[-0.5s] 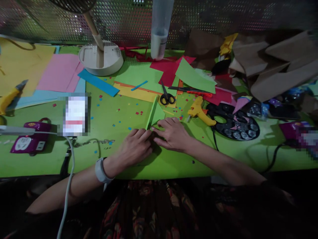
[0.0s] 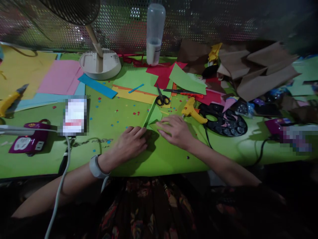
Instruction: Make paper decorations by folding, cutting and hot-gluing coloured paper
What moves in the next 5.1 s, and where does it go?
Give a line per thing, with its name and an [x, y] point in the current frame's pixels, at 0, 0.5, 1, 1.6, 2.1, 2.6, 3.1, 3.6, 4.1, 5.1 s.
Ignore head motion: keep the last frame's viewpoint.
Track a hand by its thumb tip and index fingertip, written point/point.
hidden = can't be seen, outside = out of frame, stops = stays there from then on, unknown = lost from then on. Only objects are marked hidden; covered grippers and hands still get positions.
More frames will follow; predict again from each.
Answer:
folded green paper: [149, 126] [152, 131] [155, 133] stops
left hand: [147, 143]/[148, 136] [149, 142]/[151, 129] [151, 138]/[153, 129] [150, 138]/[153, 132] [149, 138]/[153, 132] [152, 143]/[156, 129] [152, 143]/[155, 129] [152, 139]/[155, 131] [152, 139]/[156, 129] [158, 122]/[152, 124]
right hand: [158, 131]/[155, 124] [157, 125]/[157, 126] [157, 127]/[157, 126] [155, 126]/[157, 125] [156, 125]/[156, 124] [156, 123]/[156, 123] [156, 122]/[156, 121] [158, 121]/[156, 117] [159, 124]/[159, 119] [162, 123]/[160, 121]

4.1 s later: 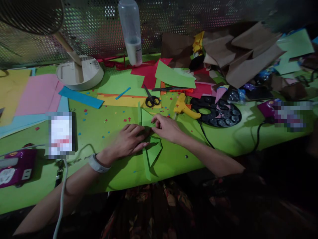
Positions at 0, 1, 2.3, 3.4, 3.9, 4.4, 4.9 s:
folded green paper: [150, 136] [150, 136] [150, 138] [142, 127] [121, 125] [131, 122] [130, 119]
left hand: [147, 145]/[150, 134] [149, 128]/[145, 130] [149, 134]/[142, 140] [88, 119]/[90, 116] [121, 123]/[122, 123] [124, 128]/[130, 124] [113, 117]/[122, 117]
right hand: [152, 128]/[152, 123] [156, 126]/[153, 124] [155, 125]/[153, 125] [156, 117]/[162, 119] [144, 135]/[144, 133] [149, 113]/[149, 108] [144, 118]/[145, 119]

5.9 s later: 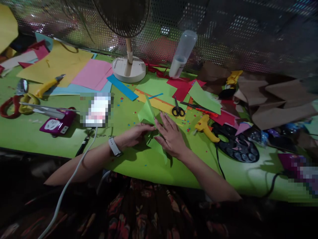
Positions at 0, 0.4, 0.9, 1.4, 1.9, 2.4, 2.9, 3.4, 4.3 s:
left hand: [156, 129]/[155, 130] [158, 132]/[161, 129] [157, 130]/[160, 126] [158, 127]/[161, 121] [157, 129]/[161, 119] [158, 129]/[162, 117] [159, 128]/[162, 117] [159, 130]/[162, 118] [158, 128]/[160, 114]
right hand: [153, 138]/[152, 119] [157, 134]/[151, 120] [162, 143]/[155, 140] [157, 137]/[158, 139] [160, 132]/[162, 137] stops

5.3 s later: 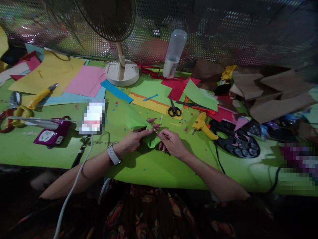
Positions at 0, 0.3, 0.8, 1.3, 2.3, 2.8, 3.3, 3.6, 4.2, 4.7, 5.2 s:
folded green paper: [147, 129] [146, 128] [145, 129] [145, 127] [146, 127] [156, 141] [157, 118] [147, 114] [151, 125] [152, 121] [152, 120]
left hand: [154, 130]/[156, 120] [156, 130]/[156, 125] [154, 128]/[153, 123] [152, 125]/[151, 119] [153, 128]/[153, 120] [147, 161]/[154, 152] [152, 123]/[156, 124] [145, 114]/[149, 119] [152, 126]/[152, 128] [152, 125]/[150, 127] [151, 124]/[150, 125]
right hand: [156, 134]/[158, 140] [156, 134]/[158, 140] [154, 137]/[158, 142] [151, 142]/[155, 145] [153, 142]/[157, 149] [162, 134]/[170, 144] [171, 124]/[166, 138] [183, 121]/[176, 126] [158, 140]/[148, 139] [155, 144]/[150, 144] [156, 141]/[150, 142]

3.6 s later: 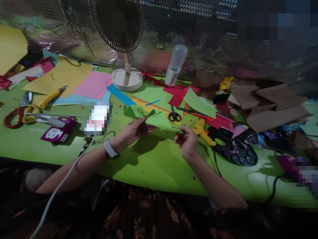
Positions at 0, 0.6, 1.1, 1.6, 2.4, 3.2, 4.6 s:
folded green paper: [149, 118] [152, 128] [153, 124] [153, 123] [154, 123] [154, 123] [151, 121]
left hand: [147, 118]/[150, 122] [153, 128]/[153, 130] [153, 128]/[151, 129] [152, 126]/[151, 128] [149, 129]/[151, 129] [156, 134]/[156, 134] [154, 130]/[154, 128]
right hand: [182, 125]/[176, 130] [158, 143]/[149, 141] [156, 146]/[150, 146] [156, 144]/[151, 144] [158, 136]/[155, 132] [158, 136]/[156, 132] [164, 131]/[167, 126]

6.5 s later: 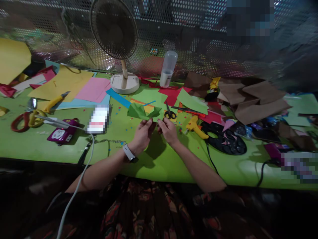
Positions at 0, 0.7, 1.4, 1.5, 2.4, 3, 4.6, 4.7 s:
folded green paper: [147, 112] [150, 113] [156, 119] [156, 117] [146, 139] [151, 119] stops
left hand: [153, 120]/[148, 121] [155, 121]/[153, 121] [151, 122]/[151, 122] [149, 118]/[151, 122] [156, 131]/[155, 134] [137, 116]/[135, 103] [135, 117]/[136, 114] [135, 118]/[135, 118]
right hand: [158, 120]/[160, 127] [161, 117]/[161, 128] [157, 122]/[161, 127] [157, 120]/[161, 126] [158, 124]/[156, 123] [167, 115]/[167, 116] [162, 120]/[161, 121] [161, 121]/[160, 121]

